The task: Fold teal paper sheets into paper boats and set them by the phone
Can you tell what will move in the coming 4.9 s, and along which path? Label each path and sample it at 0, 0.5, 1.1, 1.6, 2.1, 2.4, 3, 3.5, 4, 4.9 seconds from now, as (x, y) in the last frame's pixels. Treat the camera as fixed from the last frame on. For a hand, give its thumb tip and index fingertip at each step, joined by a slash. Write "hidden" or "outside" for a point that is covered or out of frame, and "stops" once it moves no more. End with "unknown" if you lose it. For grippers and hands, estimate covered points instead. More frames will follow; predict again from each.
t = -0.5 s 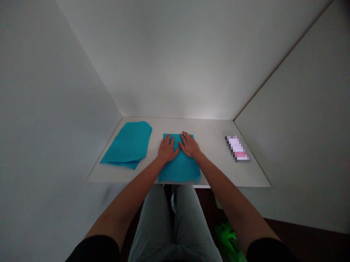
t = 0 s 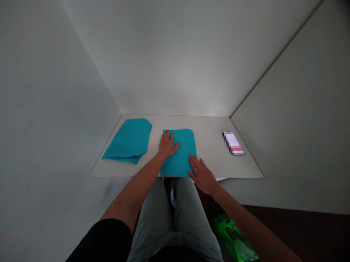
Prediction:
teal paper sheet: (179, 153) (176, 155) (179, 164) (179, 154) (179, 153) (178, 154) (178, 153) (177, 155) (179, 162) (178, 158)
left hand: (178, 141)/(172, 132) (172, 180)/(171, 157) (161, 174)/(168, 165) (164, 160)/(159, 148) (175, 165)/(173, 152) (175, 164)/(173, 153) (173, 156)/(166, 143) (179, 155)/(178, 145) (175, 164)/(177, 154) (180, 176)/(178, 166)
right hand: (189, 173)/(188, 158) (192, 179)/(188, 162) (196, 174)/(190, 165) (197, 159)/(198, 150) (174, 162)/(175, 152) (176, 164)/(175, 155) (186, 152)/(187, 143) (186, 159)/(187, 147) (187, 180)/(193, 165) (190, 168)/(189, 167)

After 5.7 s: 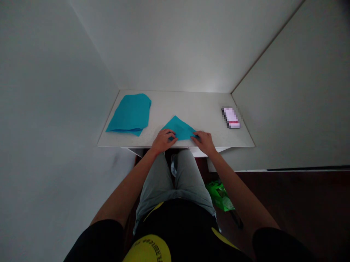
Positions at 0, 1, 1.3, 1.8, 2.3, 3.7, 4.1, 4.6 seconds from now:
teal paper sheet: (178, 129) (186, 131) (180, 132) (176, 135) (177, 135) (182, 131) stops
left hand: (176, 139)/(175, 139) (169, 124)/(167, 129) (177, 133)/(177, 125) (183, 138)/(175, 123) (179, 141)/(177, 126) (174, 136)/(178, 129) (178, 138)/(178, 132) (179, 139)/(181, 132)
right hand: (192, 136)/(191, 136) (201, 131)/(204, 125) (192, 134)/(193, 128) (185, 137)/(180, 133) (174, 141)/(177, 130) (186, 146)/(183, 143) (184, 134)/(186, 130) (184, 146)/(184, 134)

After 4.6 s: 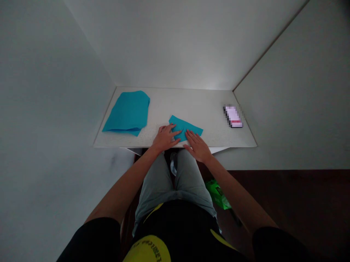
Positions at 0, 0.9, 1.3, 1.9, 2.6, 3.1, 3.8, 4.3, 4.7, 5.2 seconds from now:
teal paper sheet: (182, 129) (185, 138) (183, 137) (183, 137) (182, 139) (183, 138) (182, 135) (182, 134) (182, 135) (179, 143)
left hand: (179, 139)/(181, 131) (180, 142)/(185, 139) (177, 148)/(179, 140) (175, 148)/(178, 142) (171, 144)/(170, 142) (171, 140)/(173, 135) (178, 141)/(177, 136) (178, 143)/(183, 138) (176, 148)/(174, 133) (178, 149)/(184, 142)
right hand: (184, 146)/(184, 133) (190, 149)/(188, 132) (188, 149)/(187, 137) (190, 146)/(187, 137) (192, 144)/(192, 144) (196, 140)/(195, 133) (188, 140)/(188, 139) (190, 137)/(187, 131) (183, 150)/(187, 135) (194, 150)/(189, 147)

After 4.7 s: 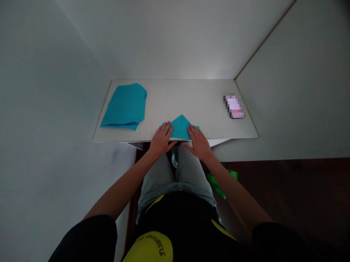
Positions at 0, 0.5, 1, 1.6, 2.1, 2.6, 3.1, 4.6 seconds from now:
teal paper sheet: (181, 128) (179, 136) (179, 123) (176, 125) (176, 125) (175, 124) (178, 129) (181, 131)
left hand: (175, 141)/(173, 126) (177, 142)/(183, 135) (169, 121)/(167, 114) (183, 141)/(183, 134) (183, 138)/(181, 133) (184, 131)/(180, 130) (183, 143)/(179, 130) (164, 131)/(162, 127)
right hand: (183, 143)/(186, 127) (194, 142)/(189, 140) (190, 121)/(194, 117) (187, 141)/(187, 132) (186, 134)/(186, 134) (189, 138)/(185, 132) (189, 133)/(189, 125) (193, 128)/(190, 119)

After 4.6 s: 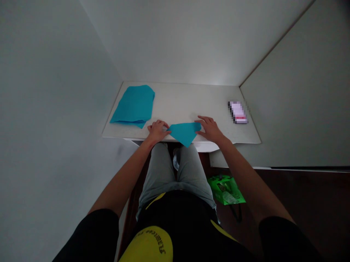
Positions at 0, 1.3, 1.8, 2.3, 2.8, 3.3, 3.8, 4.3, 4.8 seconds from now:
teal paper sheet: (185, 132) (184, 139) (184, 140) (186, 138) (184, 138) (186, 138) stops
left hand: (169, 132)/(167, 127) (164, 135)/(170, 133) (172, 142)/(175, 132) (177, 141)/(184, 137) (177, 141)/(178, 131) (170, 134)/(174, 132) (169, 133)/(174, 132) (176, 140)/(182, 131) (180, 144)/(179, 129)
right hand: (196, 131)/(195, 122) (200, 133)/(195, 132) (201, 138)/(196, 135) (190, 148)/(190, 132) (181, 149)/(187, 131) (189, 140)/(188, 131) (184, 149)/(188, 130) (184, 148)/(187, 131) (189, 149)/(195, 129)

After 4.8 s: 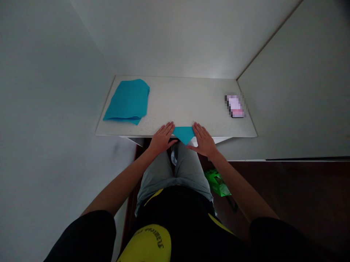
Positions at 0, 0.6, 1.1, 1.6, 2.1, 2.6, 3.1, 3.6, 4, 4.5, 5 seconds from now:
teal paper sheet: (184, 134) (181, 121) (177, 121) (178, 122) (178, 123) (178, 130) (180, 128) (177, 126) (174, 124) (176, 125) (180, 117)
left hand: (176, 140)/(176, 125) (166, 123)/(162, 119) (189, 135)/(189, 123) (171, 126)/(166, 119) (167, 130)/(167, 127) (164, 136)/(167, 135) (167, 134)/(166, 131) (167, 135)/(163, 133) (167, 132)/(164, 124) (167, 127)/(168, 125) (172, 126)/(172, 127)
right hand: (186, 145)/(192, 125) (191, 125)/(192, 124) (190, 129)/(188, 123) (188, 134)/(187, 124) (186, 136)/(188, 126) (192, 134)/(190, 134) (189, 132)/(194, 126) (182, 130)/(190, 118) (181, 127)/(180, 113) (184, 123)/(179, 112) (183, 116)/(188, 102)

